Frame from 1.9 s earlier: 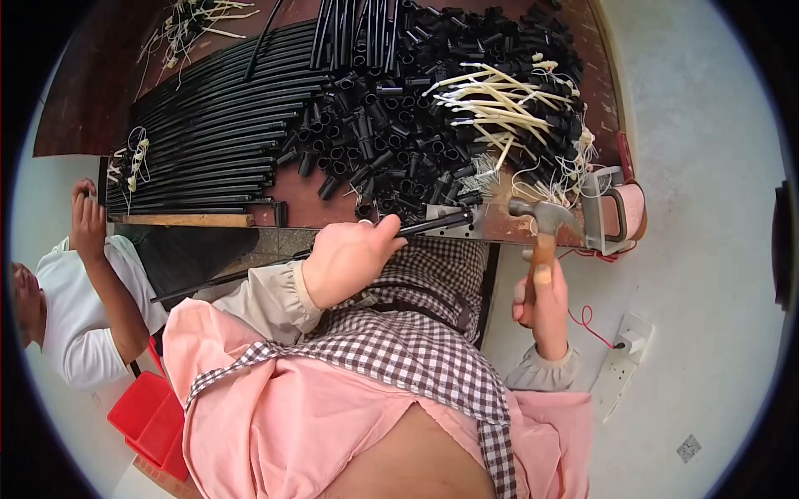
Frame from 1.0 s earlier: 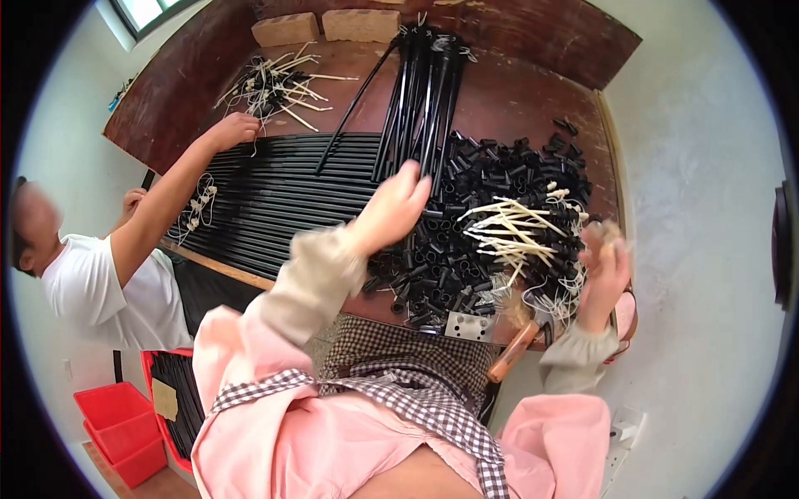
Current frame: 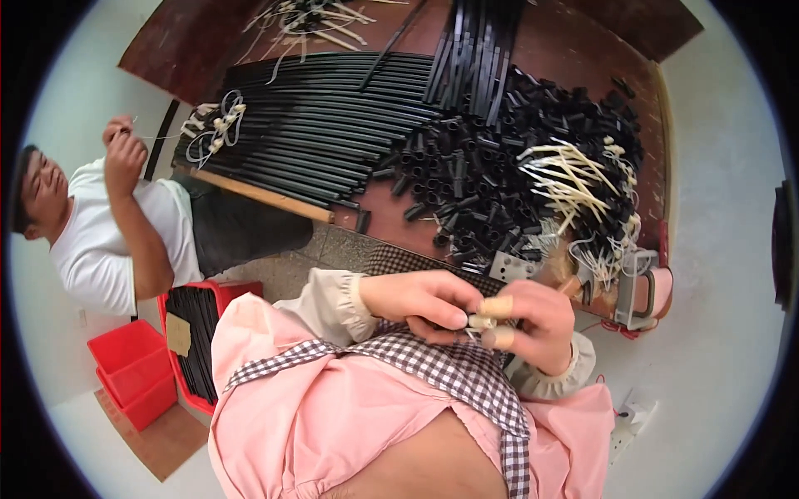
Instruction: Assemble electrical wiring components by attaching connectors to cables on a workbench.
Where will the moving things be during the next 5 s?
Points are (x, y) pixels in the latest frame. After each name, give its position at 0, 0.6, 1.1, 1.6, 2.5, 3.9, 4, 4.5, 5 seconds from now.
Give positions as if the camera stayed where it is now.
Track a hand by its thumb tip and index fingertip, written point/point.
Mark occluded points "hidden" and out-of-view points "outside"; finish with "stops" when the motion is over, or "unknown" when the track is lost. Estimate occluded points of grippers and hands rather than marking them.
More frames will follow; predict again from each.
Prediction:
long black tube: hidden (287, 157) (337, 224) (360, 263) (388, 280) (380, 295) (374, 305) (333, 306) (353, 264)
cream rod with black connector and cord: (462, 321) (537, 258) (600, 295) (600, 309) (522, 281) (459, 290) (448, 298) (368, 269) (400, 223)
left hand: (458, 321)/(472, 313) (341, 164)/(345, 146) (416, 247)/(443, 211) (435, 287)/(460, 253) (462, 298)/(493, 256) (463, 306)/(467, 277) (456, 321)/(463, 293) (352, 310)/(354, 311) (376, 263)/(373, 257)
right hand: (478, 334)/(482, 308) (633, 310)/(624, 286) (684, 355)/(677, 331) (697, 360)/(691, 339) (595, 279)/(581, 274) (479, 283)/(482, 268) (469, 295)/(473, 272) (388, 235)/(375, 220) (435, 258)/(430, 247)

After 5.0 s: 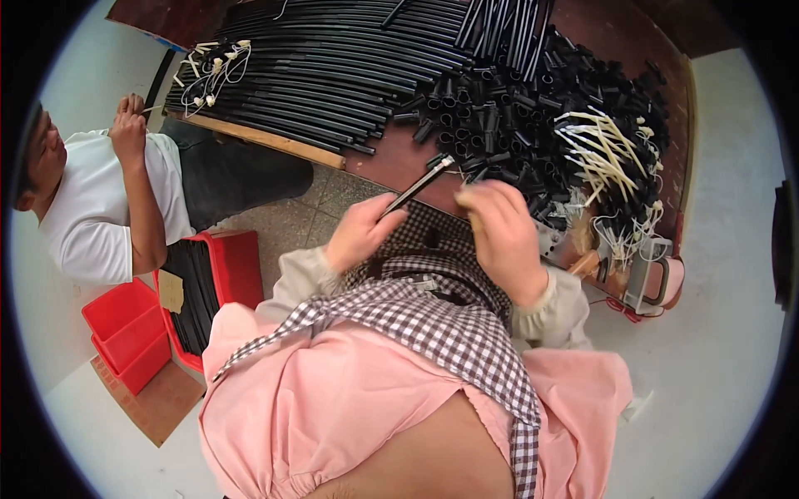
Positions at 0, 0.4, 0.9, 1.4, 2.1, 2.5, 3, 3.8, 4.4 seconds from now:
claw hammer with wooden handle: (584, 264) (584, 264) (584, 264) (584, 264) (584, 264) (584, 264) (584, 264) (599, 291) (598, 275)
long black tube: (372, 222) (393, 234) (411, 264) (462, 249) (462, 248) (459, 218) (469, 212) (465, 220) (466, 222)
cream rod with black connector and cord: (428, 178) (442, 216) (482, 252) (536, 262) hidden hidden hidden hidden hidden
short black plastic sleeve: hidden hidden hidden (575, 266) (543, 262) (554, 231) (560, 233) (555, 234) (557, 240)
left hand: (398, 221)/(395, 215) (421, 233)/(422, 222) (439, 267)/(447, 251) (485, 266)/(487, 248) (490, 265)/(474, 255) (502, 230)/(485, 220) (512, 232)/(494, 224) (507, 233)/(489, 226) (506, 230)/(495, 213)
right hand: (474, 222)/(470, 210) (463, 232)/(469, 210) (472, 235)/(474, 223) (583, 274)/(566, 255) (584, 239)/(587, 234) (583, 229)/(587, 226) (568, 239)/(572, 233) (582, 301)/(609, 284) (594, 283)/(585, 274)

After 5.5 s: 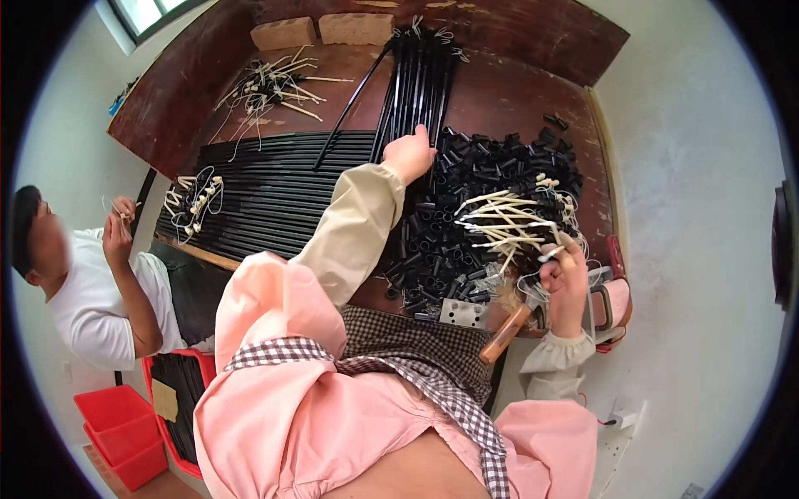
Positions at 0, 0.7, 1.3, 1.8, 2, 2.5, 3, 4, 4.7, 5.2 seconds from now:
long black tube: (421, 106) (412, 131) hidden hidden hidden hidden hidden hidden hidden hidden
long black tube: hidden hidden hidden (257, 216) (267, 222) (321, 280) (376, 327) (375, 316) (358, 329) (350, 334)
cream rod with black connector and cord: (549, 253) (436, 295) (382, 357) (409, 359) (492, 291) (490, 315) (500, 308) (481, 317) (440, 319) (387, 333)
left hand: (433, 152)/(418, 138) (434, 297)/(443, 294) (383, 357)/(404, 366) (310, 222)/(312, 211) (317, 234)/(317, 218) (376, 305)/(393, 282) (437, 330)/(461, 292) (428, 331)/(453, 304) (412, 332)/(436, 307) (376, 350)/(377, 329)
right hand: (555, 252)/(555, 236) (455, 292)/(453, 268) (405, 358)/(397, 340) (474, 341)/(471, 325) (582, 330)/(581, 304) (582, 332)/(581, 300) (554, 297)/(541, 286) (510, 314)/(502, 307) (458, 310)/(457, 301) (382, 329)/(377, 313)

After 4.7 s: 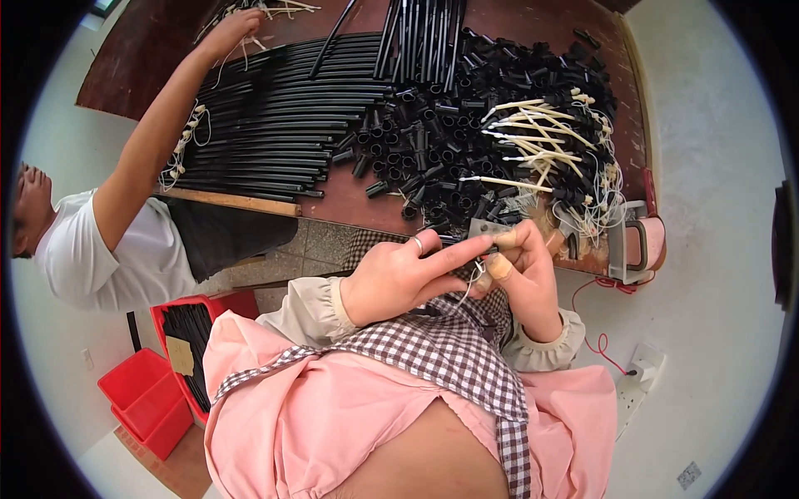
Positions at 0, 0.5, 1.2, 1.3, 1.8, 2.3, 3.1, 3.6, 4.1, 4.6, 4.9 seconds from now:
claw hammer with wooden handle: (553, 241) (553, 241) (553, 241) (553, 241) (553, 241) (553, 241) (553, 241) (557, 268) (566, 269) (545, 268) (545, 268)
long black tube: (368, 274) (342, 287) (304, 287) (312, 281) (299, 289) (359, 260) (406, 242) (407, 238) (405, 231) (531, 204) (456, 80)
cream rod with black connector and cord: (474, 259) (409, 284) (386, 251) (397, 250) hidden hidden hidden hidden hidden hidden hidden
cream rod with black connector and cord: (527, 186) (527, 186) (527, 186) (527, 186) (527, 186) (527, 186) (527, 186) (527, 186) (527, 186) (527, 186) (561, 220)
short black plastic sleeve: hidden hidden (401, 238) (419, 235) (360, 252) (454, 247) (499, 219) (501, 227) (508, 223) (665, 152) outside
left hand: (437, 274)/(468, 244) (393, 302)/(393, 273) (343, 285)/(338, 278) (354, 284)/(341, 280) (325, 283)/(318, 298) (392, 265)/(389, 262) (461, 238)/(442, 238) (451, 240)/(432, 238) (459, 240)/(445, 230) (382, 273)/(384, 260) (399, 178)/(411, 188)
right hand: (499, 249)/(495, 235) (404, 284)/(396, 261) (404, 225)/(380, 238) (411, 220)/(397, 226) (379, 208)/(383, 205) (523, 211)/(527, 204) (519, 226)/(514, 204) (542, 282)/(562, 264) (548, 293)/(552, 275) (636, 206)/(638, 177) (594, 213)/(601, 185)

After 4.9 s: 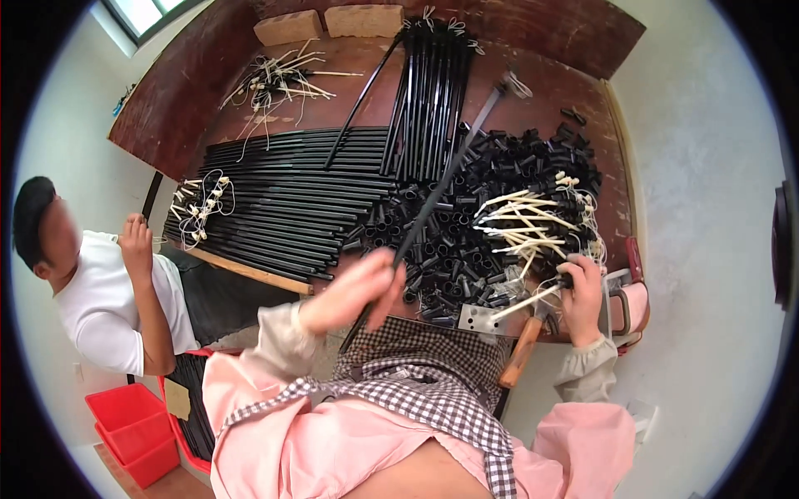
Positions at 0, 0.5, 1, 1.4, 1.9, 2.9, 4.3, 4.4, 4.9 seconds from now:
long black tube: (431, 206) (447, 113) (447, 113) hidden hidden hidden hidden hidden hidden
long black tube: hidden hidden hidden hidden hidden hidden (356, 268) (383, 289) (410, 353)
cream rod with black connector and cord: (539, 296) (492, 278) (475, 264) (487, 314) (450, 302) (399, 378) (564, 343) (558, 348) (479, 339)
cream rod with black connector and cord: hidden hidden (522, 241) (523, 256) (514, 257) (520, 265) stops
left hand: (393, 275)/(402, 281) (461, 169)/(453, 136) (488, 276)/(490, 251) (513, 321)/(526, 311) (482, 318)/(498, 308) (393, 393)/(402, 379) (404, 289)/(429, 271) (429, 310)/(457, 294) (470, 361)/(479, 330)
right hand: (563, 288)/(567, 264) (552, 309)/(549, 274) (527, 297)/(535, 265) (539, 302)/(542, 290) (542, 319)/(549, 296) (396, 399)/(379, 382) (651, 405)/(644, 375) (632, 392)/(625, 368) (499, 334)/(495, 321)

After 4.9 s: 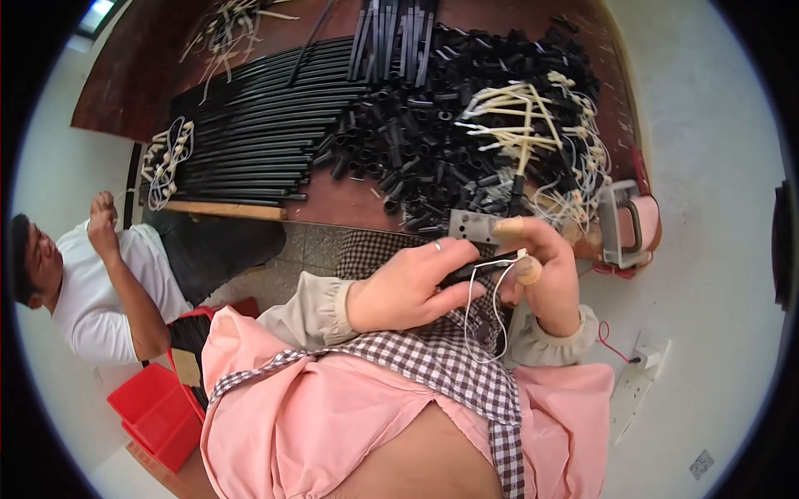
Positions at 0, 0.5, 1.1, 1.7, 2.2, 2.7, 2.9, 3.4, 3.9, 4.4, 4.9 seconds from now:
claw hammer with wooden handle: (569, 235) (569, 235) (569, 235) (569, 235) (569, 235) (569, 235) (571, 245) (576, 278) (592, 331) (574, 263) (586, 242)
long black tube: (393, 287) (309, 300) (287, 301) (307, 305) (319, 290) (363, 261) (365, 254) (362, 247) (354, 249) (394, 258) (536, 158)
cream rod with black connector and cord: (481, 266) (333, 248) (355, 262) hidden hidden hidden hidden hidden hidden hidden hidden
short black plastic sleeve: hidden hidden (369, 243) (397, 250) (415, 254) (486, 216) (485, 210) (480, 222) (476, 223) (504, 260) (694, 70)
left hand: (472, 295)/(482, 252) (335, 297)/(337, 288) (320, 292)/(319, 270) (334, 295)/(331, 292) (360, 280)/(353, 275) (430, 246)/(417, 242) (433, 238)/(420, 236) (426, 239)/(415, 236) (421, 243)/(406, 242) (433, 262)/(446, 248) (376, 262)/(378, 245)
right hand: (510, 258)/(503, 240) (331, 234)/(334, 215) (354, 262)/(348, 236) (340, 226)/(352, 225) (424, 172)/(419, 167) (498, 219)/(502, 216) (501, 214)/(507, 201) (561, 290)/(599, 263) (527, 302)/(538, 282) (582, 260)/(570, 255) (633, 153)/(643, 127)

